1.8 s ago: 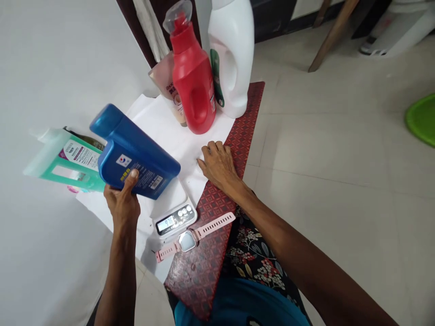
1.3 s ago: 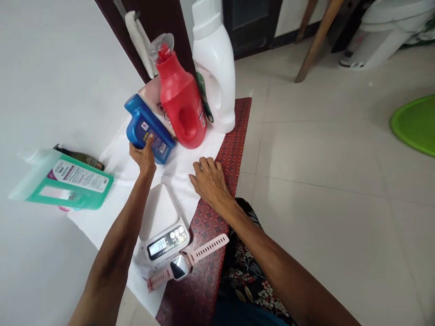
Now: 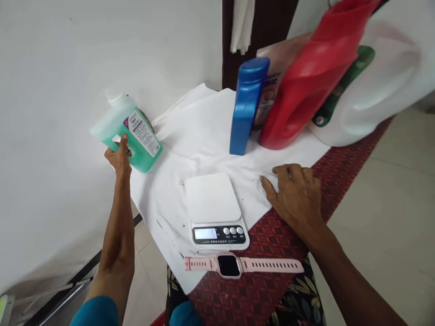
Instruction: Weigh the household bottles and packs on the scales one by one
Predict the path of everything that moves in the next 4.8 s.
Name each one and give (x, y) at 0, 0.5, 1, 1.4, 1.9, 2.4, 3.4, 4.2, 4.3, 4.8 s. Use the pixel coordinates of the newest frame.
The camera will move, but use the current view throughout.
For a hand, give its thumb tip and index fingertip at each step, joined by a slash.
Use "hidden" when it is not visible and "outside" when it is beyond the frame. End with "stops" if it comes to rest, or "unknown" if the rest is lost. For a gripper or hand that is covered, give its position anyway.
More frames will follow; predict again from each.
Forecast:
translucent jug of green liquid: (129, 136) (125, 162) (191, 171) (220, 166) (221, 165) (322, 145) (335, 111) (332, 117) stops
small clear bottle with white cap: hidden hidden hidden hidden hidden hidden (130, 130) (129, 127) (129, 126) (149, 151)
left hand: (125, 134)/(121, 150) (114, 165)/(113, 186) (162, 190)/(150, 206) (193, 189)/(171, 204) (176, 212)/(165, 206) (299, 147)/(213, 169) (180, 136)/(165, 138) (143, 133)/(127, 128) (143, 134)/(128, 129) (163, 157)/(143, 146)
right hand: (264, 176)/(269, 173) (264, 175)/(270, 171) (266, 176)/(271, 169) (267, 176)/(270, 168) (278, 170)/(274, 168) (378, 168)/(328, 167) (296, 170)/(321, 151) (293, 170)/(316, 155) (296, 170)/(316, 155) (305, 167)/(316, 151)

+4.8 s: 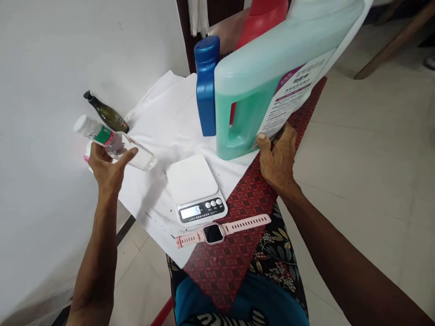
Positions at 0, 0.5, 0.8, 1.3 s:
small clear bottle with white cap: (117, 145) (181, 171) (187, 170) (182, 160)
left hand: (136, 149)/(113, 142) (196, 178)/(168, 157) (186, 185)/(161, 157) (194, 178)/(177, 163)

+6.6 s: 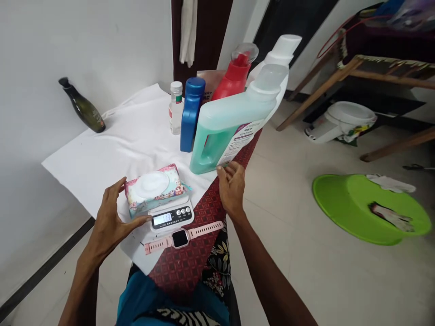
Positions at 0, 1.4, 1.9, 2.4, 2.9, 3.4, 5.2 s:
pack of wet wipes: (155, 189) (161, 112) (158, 114) stops
dark olive pump bottle: (85, 108) (85, 108) (85, 107) (111, 129) (157, 166) (158, 167) (178, 107)
left hand: (149, 214)/(125, 176) (162, 122)/(151, 111) (96, 113)/(78, 107) unknown
right hand: (219, 167)/(225, 162) (199, 182)/(200, 184) (198, 180)/(200, 183) (198, 180)/(199, 183) (199, 182)/(199, 184) (200, 182)/(200, 184) (202, 179)/(201, 182)

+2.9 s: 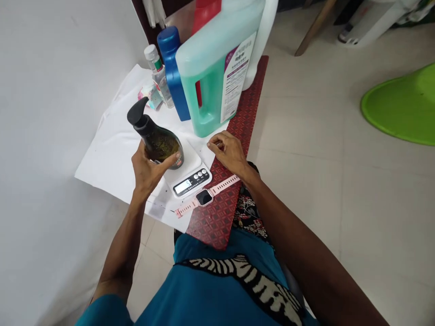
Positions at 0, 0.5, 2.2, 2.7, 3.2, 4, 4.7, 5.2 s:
translucent jug of green liquid: (217, 72) (217, 72) (217, 72) (220, 53) (153, 109) (140, 122) (132, 124) (64, 140)
dark olive pump bottle: (158, 140) (159, 140) (155, 73) (158, 87) stops
left hand: (180, 153)/(161, 142) (159, 165)/(134, 141) (188, 83)/(172, 79) (204, 33)/(190, 81) (129, 116)/(118, 146) (111, 165)/(115, 153) (101, 140)/(110, 168) (46, 133)/(52, 154)

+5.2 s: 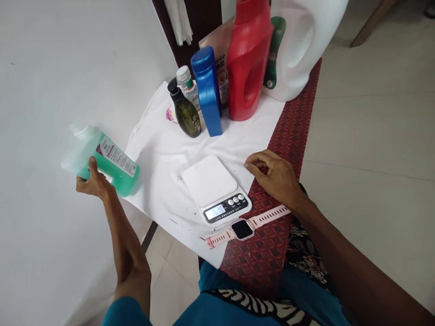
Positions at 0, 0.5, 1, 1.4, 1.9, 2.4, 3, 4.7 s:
translucent jug of green liquid: (102, 161) (100, 150) (105, 146) stops
dark olive pump bottle: (186, 111) (186, 111) (186, 111) (183, 113) (192, 169) (200, 173) (196, 172) (155, 135)
left hand: (89, 155)/(92, 173) (77, 144)/(83, 157) (186, 113)/(165, 103) (185, 111)/(174, 107) (208, 177)/(189, 168) (201, 194)/(178, 158) (215, 186)/(196, 177) (220, 104)/(200, 103)

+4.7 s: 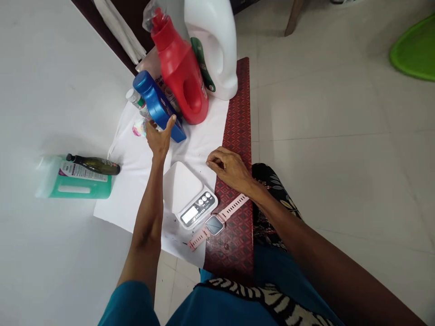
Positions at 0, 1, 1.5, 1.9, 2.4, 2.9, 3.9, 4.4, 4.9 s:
blue plastic bottle: (159, 107) (132, 158) (153, 173) (152, 174) (128, 181) (92, 188) (90, 181) stops
pack of wet wipes: (139, 128) (139, 128) (139, 128) (139, 128) (139, 128) (139, 128) (146, 123) (139, 140) (139, 186)
left hand: (172, 119)/(157, 120) (139, 176)/(132, 169) (165, 200)/(150, 189) (161, 209)/(132, 185) (139, 193)/(124, 193) (102, 190)/(89, 194) (154, 132)/(135, 117) (138, 147)/(125, 145) (133, 195)/(124, 190)

